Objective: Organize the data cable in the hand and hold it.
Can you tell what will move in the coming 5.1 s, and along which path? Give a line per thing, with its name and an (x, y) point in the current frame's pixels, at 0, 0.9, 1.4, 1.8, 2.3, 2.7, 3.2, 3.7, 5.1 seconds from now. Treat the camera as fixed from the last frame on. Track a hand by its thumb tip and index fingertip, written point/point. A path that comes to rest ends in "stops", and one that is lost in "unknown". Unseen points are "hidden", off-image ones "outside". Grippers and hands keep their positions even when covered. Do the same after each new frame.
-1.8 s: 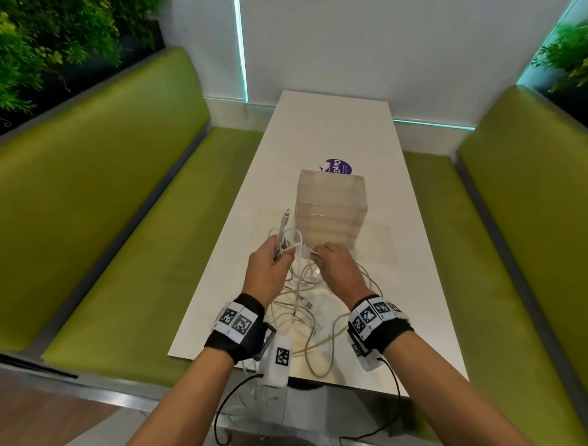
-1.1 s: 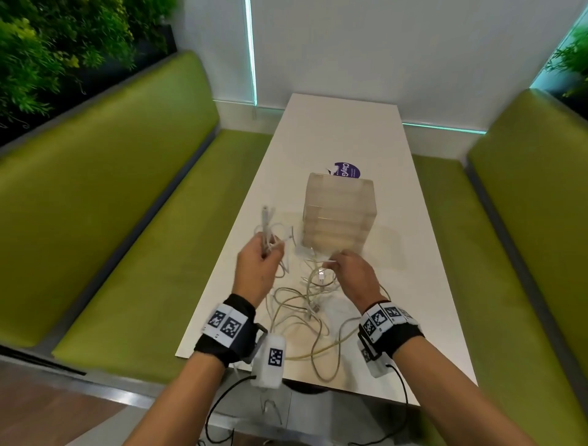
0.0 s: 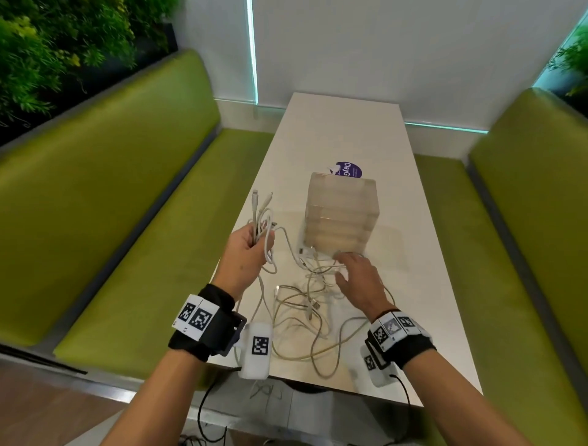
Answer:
bundle of white data cables: (260, 230) (301, 285) (306, 308) (262, 265) (266, 259) (265, 250) (246, 233) (252, 240) (271, 260)
yellowish data cable: (308, 349) (308, 349) (308, 349) (308, 349) (308, 349) (308, 349) (308, 349) (308, 349) (342, 291)
left hand: (270, 229)/(267, 245) (306, 295)/(294, 304) (314, 321)/(307, 336) (279, 270)/(282, 271) (279, 266)/(292, 256) (276, 257)/(291, 254) (259, 240)/(273, 236) (263, 245)/(272, 252) (280, 260)/(290, 271)
right hand: (336, 274)/(333, 258) (303, 305)/(318, 251) (301, 316)/(297, 308) (309, 336)/(306, 331) (286, 400)/(292, 391) (306, 422)/(300, 404) (323, 420)/(317, 418) (323, 382)/(313, 377) (341, 257)/(326, 244)

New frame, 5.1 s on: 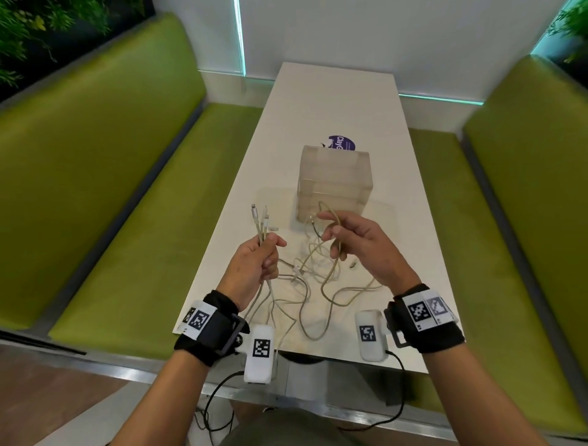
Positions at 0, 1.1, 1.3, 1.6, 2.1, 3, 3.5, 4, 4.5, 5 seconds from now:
bundle of white data cables: (263, 235) (239, 237) (234, 230) (233, 221) (233, 227) (259, 230) (274, 225) (264, 223) (293, 228) (265, 222)
yellowish data cable: (334, 257) (305, 331) (301, 331) (295, 335) (306, 262) (304, 240) (302, 243) (301, 251) (314, 256) (294, 241)
left hand: (272, 235)/(283, 245) (248, 240)/(256, 226) (245, 237)/(258, 222) (241, 216)/(253, 226) (247, 220)/(256, 236) (272, 226)/(278, 242) (288, 221)/(295, 235) (279, 222)/(284, 233) (306, 226)/(305, 242) (278, 217)/(278, 233)
right hand: (334, 229)/(319, 216) (311, 346)/(301, 349) (304, 340)/(296, 347) (295, 346)/(290, 354) (341, 253)/(336, 263) (333, 240)/(328, 250) (321, 254)/(320, 263) (329, 242)/(324, 251) (317, 236)/(320, 241) (320, 231)/(320, 234)

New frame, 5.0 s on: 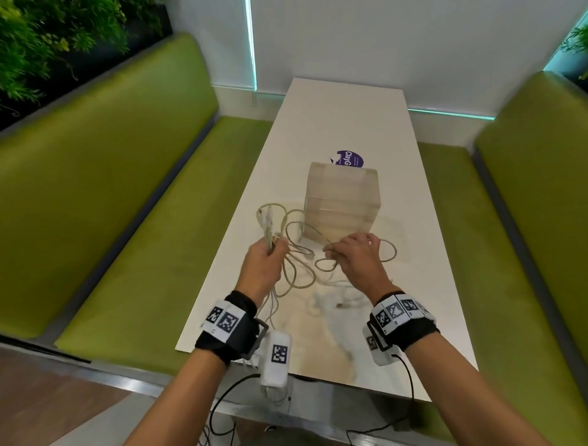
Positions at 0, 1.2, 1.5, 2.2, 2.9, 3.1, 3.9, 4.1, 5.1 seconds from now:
bundle of white data cables: (270, 241) (290, 251) (288, 258) (238, 243) (242, 244) (247, 244) (286, 251) (295, 250) (216, 226)
yellowish data cable: (299, 262) (312, 263) (307, 277) (291, 344) hidden hidden hidden hidden hidden
thin white data cable: hidden hidden hidden (344, 297) (344, 297) (344, 297) (310, 253) (313, 254) (287, 248)
left hand: (283, 237)/(282, 252) (307, 256)/(309, 267) (302, 259)/(300, 277) (254, 240)/(262, 255) (258, 241)/(266, 255) (262, 241)/(270, 256) (299, 250)/(305, 240) (309, 249)/(318, 244) (222, 218)/(237, 228)
right hand: (326, 250)/(325, 253) (304, 277)/(303, 250) (302, 280)/(296, 264) (292, 381)/(291, 369) (298, 370)/(292, 356) (317, 339)/(307, 331) (317, 260)/(315, 250) (312, 259)/(323, 258) (325, 259)/(320, 269)

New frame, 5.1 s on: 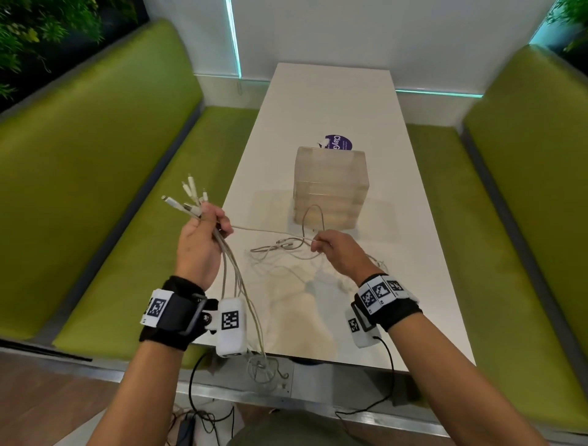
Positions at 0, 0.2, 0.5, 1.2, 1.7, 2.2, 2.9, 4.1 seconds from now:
bundle of white data cables: (202, 213) (199, 215) (274, 232) (209, 216) (282, 247) (260, 248) (274, 253) (289, 238)
thin white data cable: (276, 232) (274, 232) (301, 225) (295, 228) (314, 253) (299, 317) hidden hidden
white USB cable: hidden hidden hidden hidden hidden (358, 278) (358, 278) (316, 261)
left hand: (209, 205)/(224, 214) (203, 204)/(218, 215) (291, 224)/(295, 236) (223, 207)/(234, 220) (302, 248)/(299, 268) (281, 245)/(274, 260) (293, 254)/(290, 266) (303, 242)/(310, 235)
right hand: (316, 242)/(312, 252) (322, 238)/(317, 249) (304, 223)/(299, 233) (331, 234)/(325, 244) (313, 248)/(316, 240) (302, 329)/(300, 335) (314, 359)/(308, 346) (314, 249)/(308, 235)

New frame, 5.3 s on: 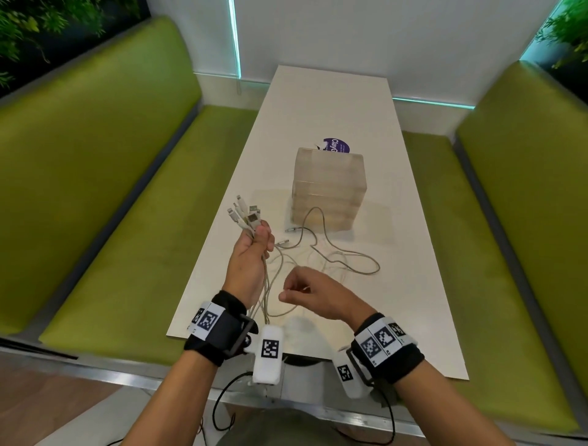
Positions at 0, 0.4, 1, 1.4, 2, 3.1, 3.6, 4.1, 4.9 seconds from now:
bundle of white data cables: (250, 225) (247, 235) (196, 217) (273, 251) (208, 232) (246, 235) (250, 238) (242, 239) (261, 252)
white USB cable: (287, 280) (277, 280) (275, 289) (295, 259) (288, 238) (288, 268) (286, 267) (283, 290) (305, 307)
left hand: (260, 227)/(271, 227) (248, 224)/(261, 228) (205, 210)/(217, 221) (288, 254)/(291, 259) (222, 223)/(229, 237) (263, 234)/(266, 243) (270, 241)/(276, 244) (264, 241)/(255, 255) (280, 257)/(278, 261)
right hand: (279, 296)/(285, 289) (270, 285)/(263, 283) (299, 308)/(304, 313) (293, 249)/(290, 264) (331, 240)/(326, 252) (309, 250)/(306, 260) (294, 273)/(295, 270) (284, 305)/(277, 312) (301, 340)/(315, 304)

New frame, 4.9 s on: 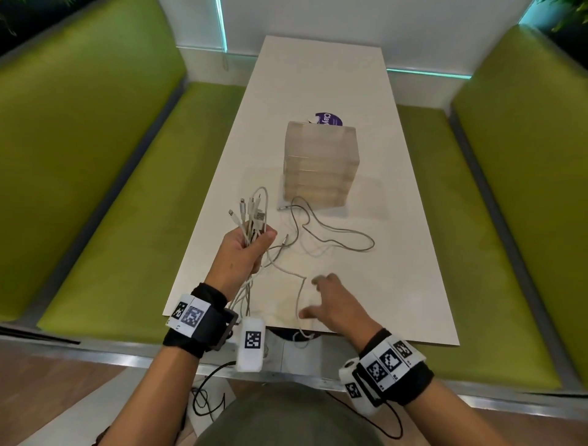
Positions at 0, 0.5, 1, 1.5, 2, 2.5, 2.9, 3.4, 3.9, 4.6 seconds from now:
bundle of white data cables: (252, 228) (280, 249) (257, 240) (229, 221) (215, 216) (222, 213) (226, 216) (223, 223) (225, 222) (234, 225)
grey data cable: (320, 231) (320, 231) (320, 231) (320, 231) (320, 231) (320, 231) (320, 231) (309, 228) (311, 228) (299, 202)
white USB cable: (299, 280) (299, 281) (303, 271) (293, 332) (289, 339) (280, 342) hidden hidden hidden hidden
left hand: (271, 233)/(269, 236) (298, 264)/(298, 257) (285, 256)/(273, 251) (243, 215)/(253, 213) (230, 208)/(241, 210) (237, 208)/(247, 212) (241, 211)/(252, 215) (239, 217)/(233, 235) (241, 217)/(235, 234) (259, 224)/(251, 223)
right hand: (297, 314)/(310, 279) (296, 254)/(300, 246) (313, 245)/(310, 242) (310, 330)/(296, 319) (295, 336)/(289, 342) (305, 350)/(298, 355) (272, 293)/(263, 295) (255, 264)/(272, 260) (273, 269)/(272, 269) (281, 218)/(298, 211)

